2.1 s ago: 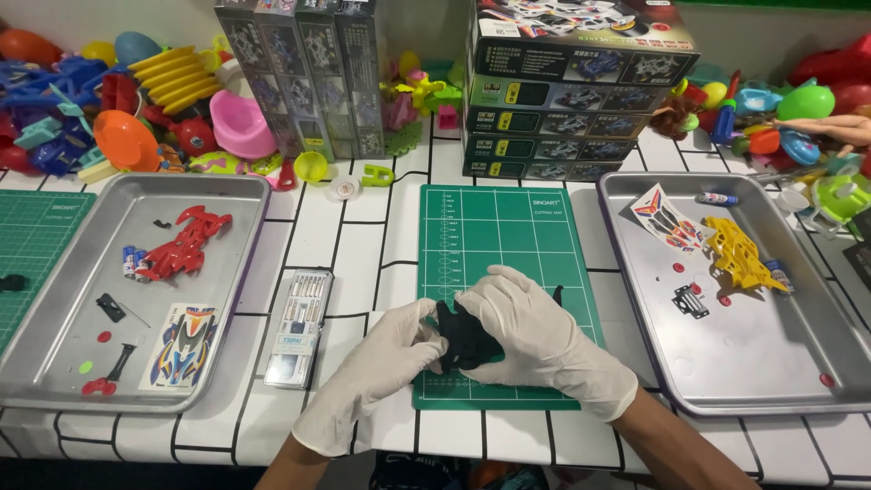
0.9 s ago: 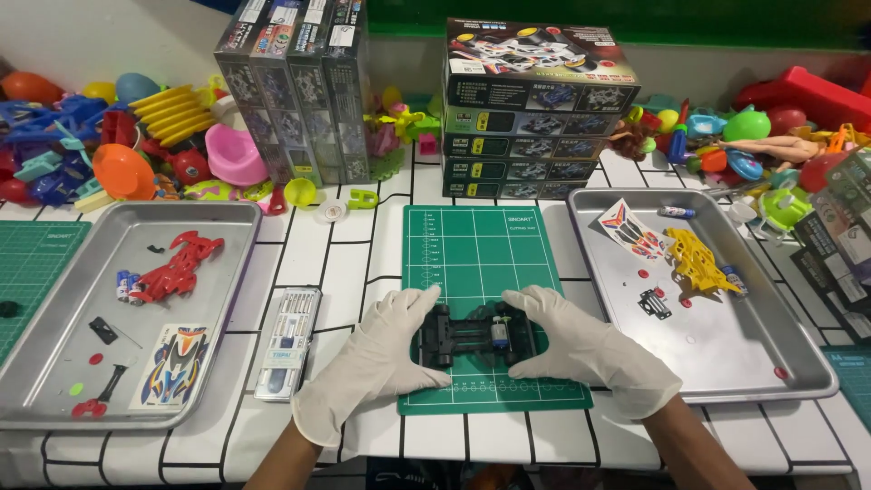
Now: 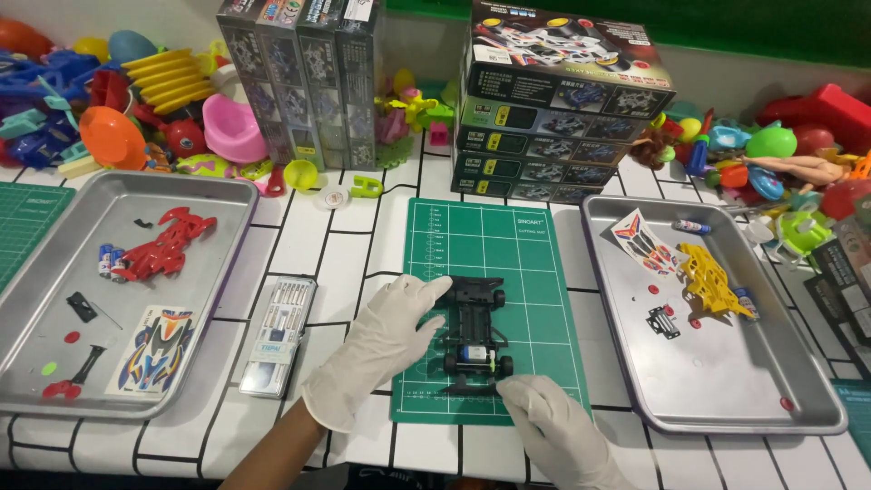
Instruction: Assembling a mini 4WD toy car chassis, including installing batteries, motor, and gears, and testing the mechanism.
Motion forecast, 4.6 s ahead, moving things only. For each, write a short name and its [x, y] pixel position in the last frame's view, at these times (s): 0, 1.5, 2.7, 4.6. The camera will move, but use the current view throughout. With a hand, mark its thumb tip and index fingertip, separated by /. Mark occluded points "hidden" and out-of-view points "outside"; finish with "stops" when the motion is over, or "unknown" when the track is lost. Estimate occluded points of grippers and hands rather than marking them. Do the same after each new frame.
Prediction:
black toy car chassis: [474, 333] [481, 344] [475, 364] [461, 354]
left hand: [439, 317]/[446, 282] [463, 417]/[448, 423] [431, 361]/[437, 318] [394, 391]/[378, 398]
right hand: [511, 402]/[506, 389] [534, 411]/[526, 393] [745, 320]/[743, 307] [739, 304]/[746, 288]

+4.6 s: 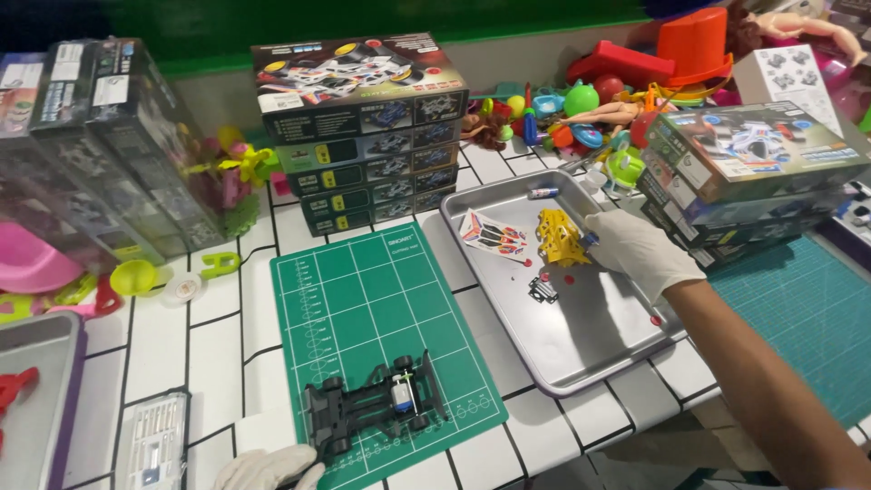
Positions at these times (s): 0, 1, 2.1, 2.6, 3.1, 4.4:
long black plastic clip: [546, 290] [546, 290] [546, 290] [546, 290] [546, 290] [582, 298]
left hand: [316, 468]/[299, 486] [301, 458]/[298, 451] [300, 447]/[299, 447] unknown
right hand: [596, 251]/[597, 235] [581, 292]/[576, 282] [600, 259]/[586, 255] [609, 253]/[602, 249] [567, 268]/[569, 260] [603, 284]/[591, 286]

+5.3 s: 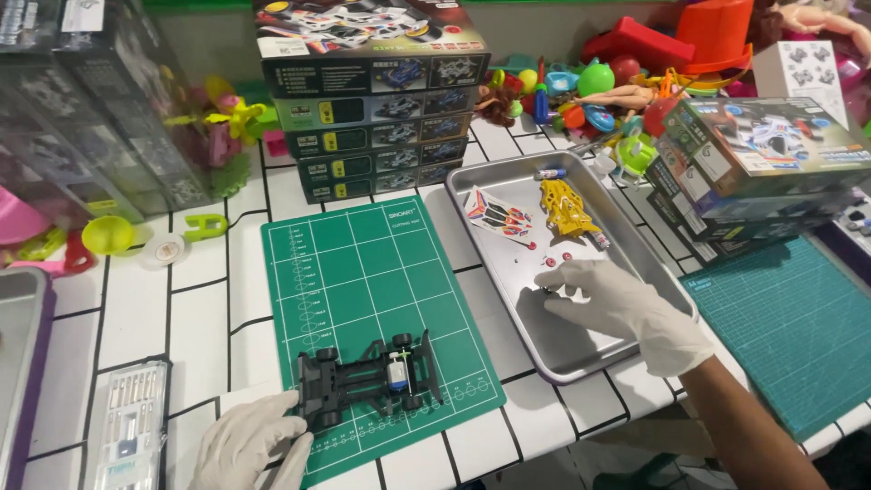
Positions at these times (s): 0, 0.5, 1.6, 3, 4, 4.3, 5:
black toy car chassis: [367, 381] [367, 381] [367, 381] [377, 372] [385, 391] stops
blue and white AA battery: [550, 173] [550, 173] [550, 173] [541, 236] [452, 359] [490, 340] [477, 370]
left hand: [308, 442]/[305, 430] [309, 439]/[308, 442] [315, 422]/[306, 419] [306, 392]/[309, 366] [331, 353]/[351, 331] [333, 364]/[354, 338] [339, 368]/[355, 343]
right hand: [550, 303]/[538, 283] [567, 293]/[548, 290] [604, 204]/[590, 205] [545, 231]/[535, 217] [455, 381]/[441, 338] [503, 357]/[482, 330] [475, 391]/[498, 317]

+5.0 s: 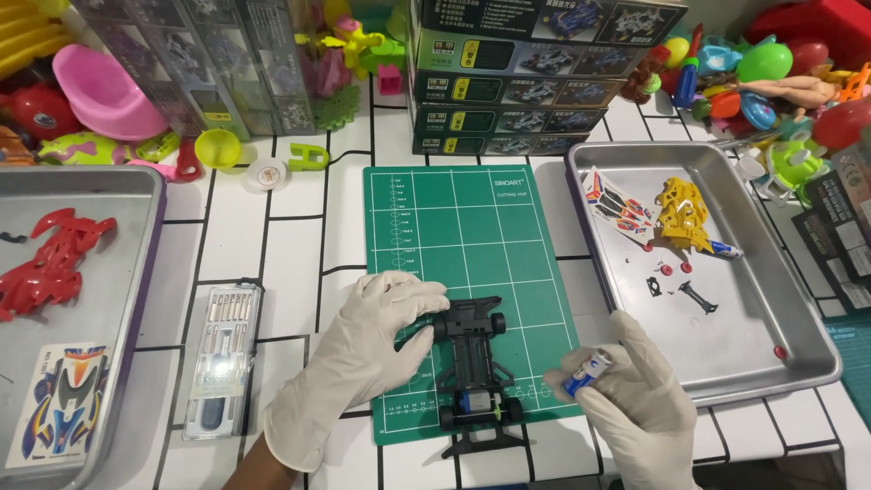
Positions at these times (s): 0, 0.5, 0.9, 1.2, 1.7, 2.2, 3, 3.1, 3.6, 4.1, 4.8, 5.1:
blue and white AA battery: [587, 373] [470, 356] [463, 369] [464, 359] [467, 355] [466, 356] [461, 355] [464, 357] [463, 356] [465, 357] [472, 365] [472, 365]
left hand: [429, 333]/[448, 310] [437, 347]/[450, 305] [440, 337]/[446, 308] [440, 337]/[447, 308] [439, 335]/[446, 306] [441, 338]/[448, 312] [442, 336]/[448, 312] [443, 338]/[448, 313] [441, 337]/[448, 312] [443, 338]/[448, 311] [449, 346]/[455, 297] [448, 361]/[458, 320]
right hand: [578, 395]/[619, 321] [491, 380]/[473, 370] [479, 392]/[457, 373] [491, 385]/[461, 383] [484, 388]/[463, 377] [467, 384]/[465, 365] [466, 376]/[459, 375] [469, 374]/[459, 367] [479, 375]/[464, 375] [483, 371]/[461, 358] [498, 382]/[472, 370] [508, 374]/[490, 364]

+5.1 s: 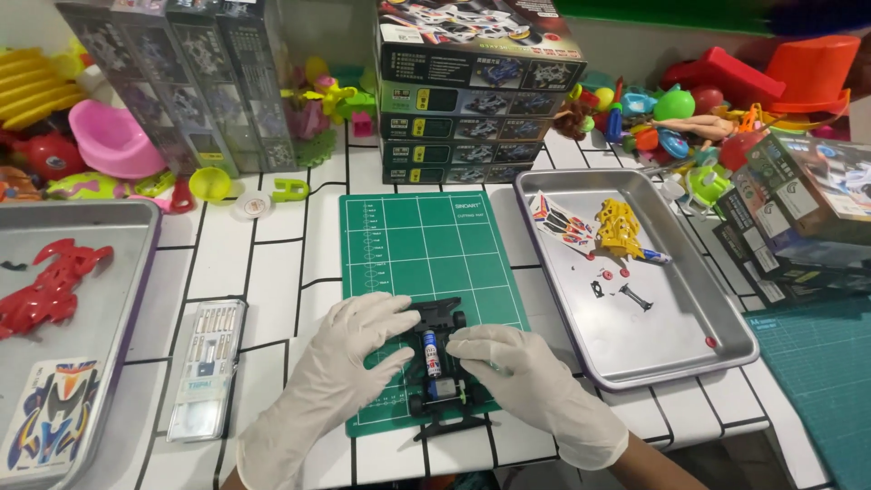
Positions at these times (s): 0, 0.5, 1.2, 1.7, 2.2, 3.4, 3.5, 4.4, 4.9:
black toy car chassis: [440, 365] [438, 353] [438, 351] [430, 347] [435, 361] [430, 362] [429, 364] [440, 362] [437, 361]
blue and white AA battery: [431, 355] [429, 346] [424, 339] [424, 342] [424, 344] stops
blue and white AA battery: [655, 256] [655, 256] [655, 256] [655, 256] [655, 256] [650, 254] [649, 254] [589, 288] [496, 344]
left hand: [409, 352]/[417, 316] [434, 409]/[426, 391] [420, 403]/[424, 390] [403, 357]/[419, 342] [406, 374]/[428, 349] [397, 410]/[423, 350] [390, 414]/[421, 348] [448, 443]/[427, 349] [450, 440]/[428, 347]
right hand: [464, 362]/[447, 354] [441, 364]/[429, 366] [430, 347]/[427, 349] [475, 388]/[436, 368] [452, 362]/[428, 354] [685, 258]/[669, 257] [668, 269]/[659, 247] [604, 289]/[593, 275] [487, 344]/[497, 343]

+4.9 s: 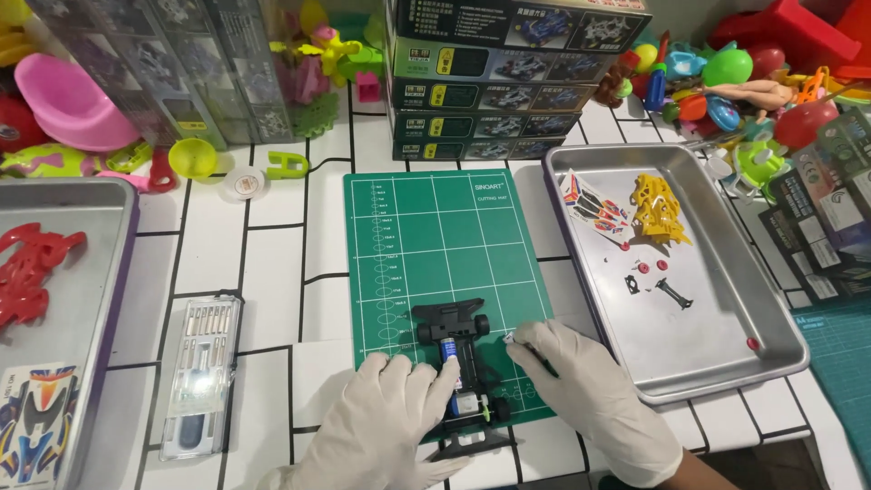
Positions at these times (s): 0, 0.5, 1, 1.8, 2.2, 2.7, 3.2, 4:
blue and white AA battery: [517, 342] [511, 361] [471, 368] [463, 355] [468, 360] [469, 358] [467, 362] [465, 350]
left hand: [474, 462]/[448, 357] [422, 393]/[454, 356] [472, 456]/[449, 361] [473, 461]/[442, 368] [473, 446]/[445, 360] [473, 456]/[443, 355] [478, 457]/[455, 351] [473, 455]/[465, 366]
right hand: [514, 352]/[524, 350] [523, 383]/[495, 346] [475, 394]/[469, 380] [461, 366]/[469, 360] [474, 360]/[459, 345] [516, 360]/[463, 343] [519, 372]/[464, 352] [582, 391]/[568, 341]

